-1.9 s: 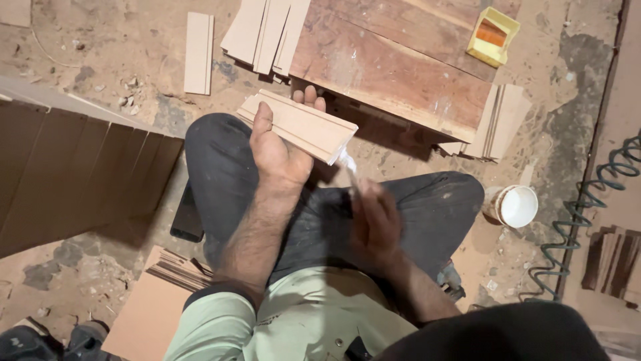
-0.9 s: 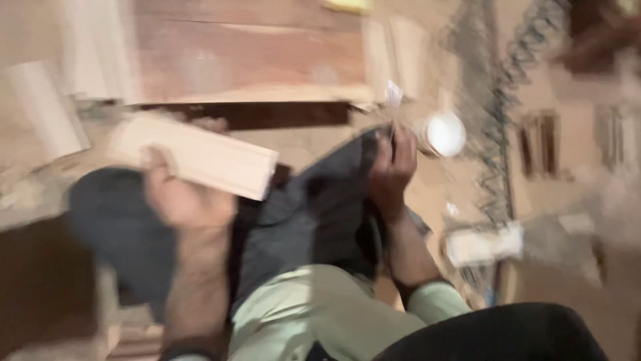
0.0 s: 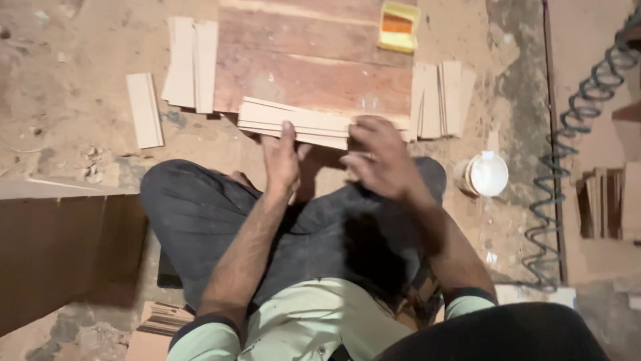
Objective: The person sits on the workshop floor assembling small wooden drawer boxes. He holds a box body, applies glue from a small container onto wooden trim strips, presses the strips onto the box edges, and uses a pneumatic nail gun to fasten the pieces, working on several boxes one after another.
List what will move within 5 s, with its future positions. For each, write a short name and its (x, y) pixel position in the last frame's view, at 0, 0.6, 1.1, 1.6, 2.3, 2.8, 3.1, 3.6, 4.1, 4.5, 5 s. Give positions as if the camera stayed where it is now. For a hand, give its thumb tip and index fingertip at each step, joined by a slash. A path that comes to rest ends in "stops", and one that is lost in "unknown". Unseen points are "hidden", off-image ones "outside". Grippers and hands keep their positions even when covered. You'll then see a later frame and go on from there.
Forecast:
short grooved wooden strip: (316, 130) (311, 100) (307, 89) hidden hidden hidden hidden hidden (318, 115) stops
short grooved wooden strip: (319, 118) (318, 84) (317, 59) stops
thin brown MDF panel: (150, 348) (150, 348) (150, 348) (150, 348) outside outside outside outside outside (226, 232) (422, 148)
left hand: (287, 125)/(282, 116) (332, 117)/(328, 123) (251, 191)/(254, 191) (138, 332)/(123, 336) (161, 342)/(148, 348) (148, 351)/(137, 348) (145, 353)/(132, 347) (140, 359)/(131, 354) outside (198, 185)/(183, 167) (356, 192)/(367, 191)
right hand: (356, 158)/(362, 127) (342, 101)/(338, 77) (345, 110)/(344, 81) (371, 159)/(371, 143) (343, 190)/(341, 176) (343, 192)/(343, 179) (341, 191)/(340, 177) (341, 187)/(341, 173) (311, 206)/(305, 196) (268, 215)/(262, 182) (422, 190)/(423, 167)

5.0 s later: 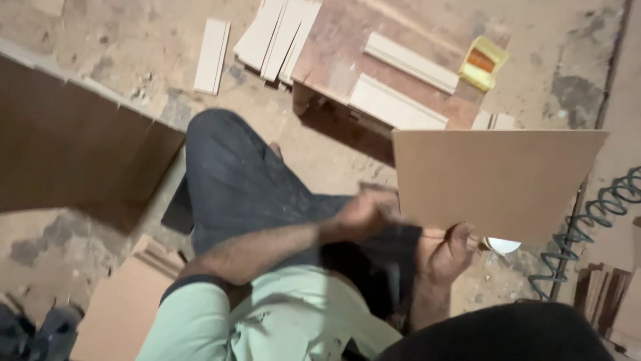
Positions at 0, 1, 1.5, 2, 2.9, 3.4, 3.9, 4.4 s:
thin brown MDF panel: (491, 183) (443, 99) (448, 97) (434, 82) (463, 71) (459, 62) (459, 59) (451, 55)
long grooved wooden strip: hidden hidden hidden hidden (503, 156) (498, 163) (489, 178) (525, 134)
left hand: (395, 204)/(406, 207) (351, 84)/(356, 83) (356, 87)/(356, 82) (345, 79)/(342, 80) (343, 65)/(345, 67) (343, 61)/(346, 60) (346, 61)/(349, 61) (352, 63)/(353, 64)
right hand: (471, 224)/(478, 202) (475, 120)/(491, 111) (471, 121)/(479, 121) (499, 139)/(496, 129) (477, 178)/(484, 177) (531, 161)/(539, 165) (512, 174)/(516, 177) (561, 119)/(557, 134)

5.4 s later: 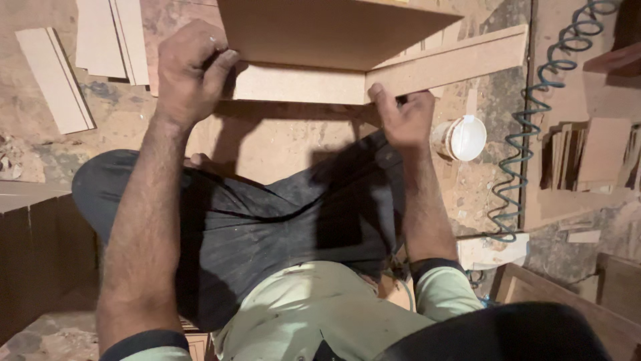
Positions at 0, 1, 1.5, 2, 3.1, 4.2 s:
short grooved wooden strip: (299, 11) (299, 11) (299, 11) outside (377, 15) (411, 16)
thin brown MDF panel: (320, 33) (334, 42) (311, 25) (299, 29) (276, 45) (282, 61)
long grooved wooden strip: (446, 64) (432, 67) (397, 49) (379, 50) (333, 29) (327, 37)
left hand: (235, 50)/(233, 52) (248, 58)/(233, 61) (203, 21)/outside (272, 13)/outside (281, 36)/outside (310, 39)/(363, 2)
right hand: (380, 85)/(378, 87) (366, 97)/(371, 96) (364, 92)/(385, 48) (364, 96)/(392, 35) (330, 75)/(348, 32) (320, 82)/(339, 41)

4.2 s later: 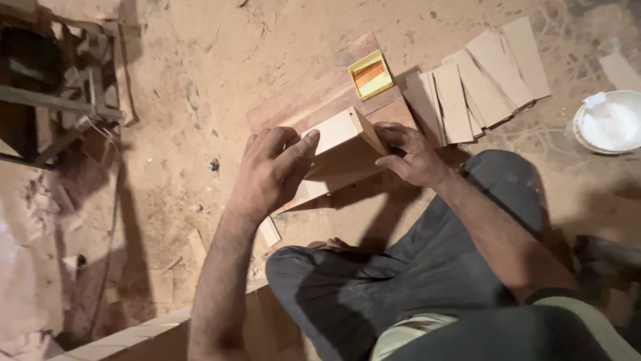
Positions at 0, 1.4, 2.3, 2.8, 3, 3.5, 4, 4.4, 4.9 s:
short grooved wooden strip: (309, 142) (294, 112) (307, 100) (366, 89) (365, 90) (393, 62) (389, 44) (377, 81) (350, 112)
thin brown MDF panel: (340, 165) (338, 139) (353, 130) (376, 121) (374, 118) (400, 97) (392, 83) (388, 113) (365, 135)
long grooved wooden strip: (369, 132) (381, 118) (386, 113) (435, 94) (442, 87) (457, 71) (449, 64) (443, 86) (423, 104)
long grooved wooden strip: hidden hidden hidden hidden hidden hidden (277, 173) (266, 195) (236, 200)
left hand: (312, 160)/(317, 134) (291, 127)/(274, 105) (290, 106)/(282, 84) (286, 161)/(272, 133) (304, 180)/(287, 160) (276, 185)/(265, 184) (297, 179)/(292, 177) (257, 185)/(244, 186) (219, 215)/(193, 196)
right hand: (376, 163)/(372, 132) (369, 76)/(339, 56) (378, 70)/(341, 52) (489, 31)/(450, 17) (438, 130)/(431, 99) (471, 84)/(452, 80) (439, 81)/(430, 71) (442, 97)/(433, 84) (431, 114)/(425, 102)

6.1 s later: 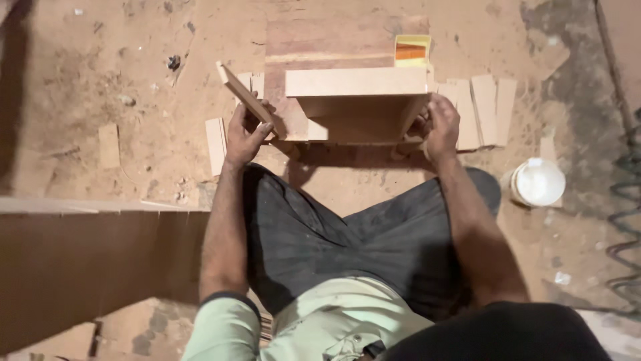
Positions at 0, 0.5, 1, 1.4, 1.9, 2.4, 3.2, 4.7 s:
short grooved wooden strip: (357, 81) (371, 90) (376, 93) (370, 87) (363, 90) (367, 102) (356, 85) (306, 71)
thin brown MDF panel: (356, 109) (362, 115) (366, 117) (360, 113) (359, 114) (361, 127) (354, 114) hidden
long grooved wooden strip: (417, 105) (429, 111) (431, 114) (425, 110) (423, 113) (442, 119) (419, 110) (376, 92)
long grooved wooden strip: (247, 98) (267, 101) (286, 110) (301, 107) (296, 111) (289, 121) (290, 106) (236, 66)
left hand: (274, 120)/(259, 86) (292, 121)/(286, 92) (301, 131)/(298, 101) (311, 133)/(307, 101) (291, 69)/(316, 41) (281, 69)/(315, 48) (283, 109)/(272, 61) (337, 115)/(340, 53)
right hand: (433, 99)/(421, 91) (415, 136)/(412, 116) (411, 140)/(410, 124) (409, 138)/(409, 123) (410, 61)/(392, 69) (397, 96)/(393, 79) (412, 137)/(421, 99) (354, 122)/(375, 64)

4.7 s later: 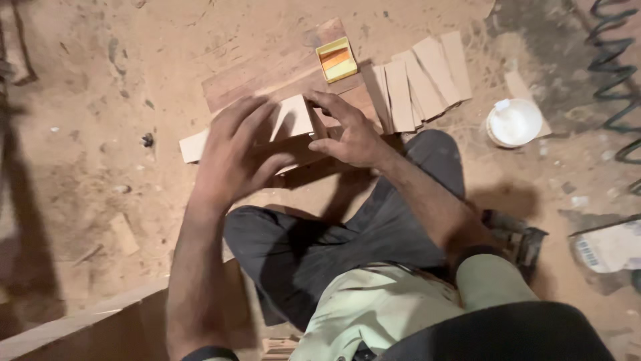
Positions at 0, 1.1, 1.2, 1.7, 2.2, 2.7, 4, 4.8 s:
short grooved wooden strip: (245, 129) (242, 139) (242, 139) (242, 137) (240, 139) (241, 135) (258, 130) (259, 127)
long grooved wooden strip: (316, 120) (313, 136) (313, 136) (311, 136) (309, 136) (310, 129) hidden hidden
long grooved wooden strip: (184, 151) (181, 151) (180, 152) (180, 149) (178, 149) (180, 147) (223, 165) (222, 163)
pneumatic nail gun: (513, 244) (513, 244) (513, 244) (513, 244) (513, 244) (513, 244) (544, 147) (409, 71)
left hand: (287, 158)/(264, 108) (307, 155)/(295, 101) (306, 155)/(295, 102) (304, 152)/(292, 103) (303, 152)/(293, 106) (298, 149)/(288, 102) (323, 132)/(319, 87) (311, 123)/(319, 85)
right hand: (312, 149)/(307, 93) (311, 158)/(300, 117) (308, 158)/(300, 116) (308, 159)/(296, 116) (308, 157)/(296, 117) (323, 165)/(322, 141) (563, 158)/(555, 149) (418, 40)/(441, 44)

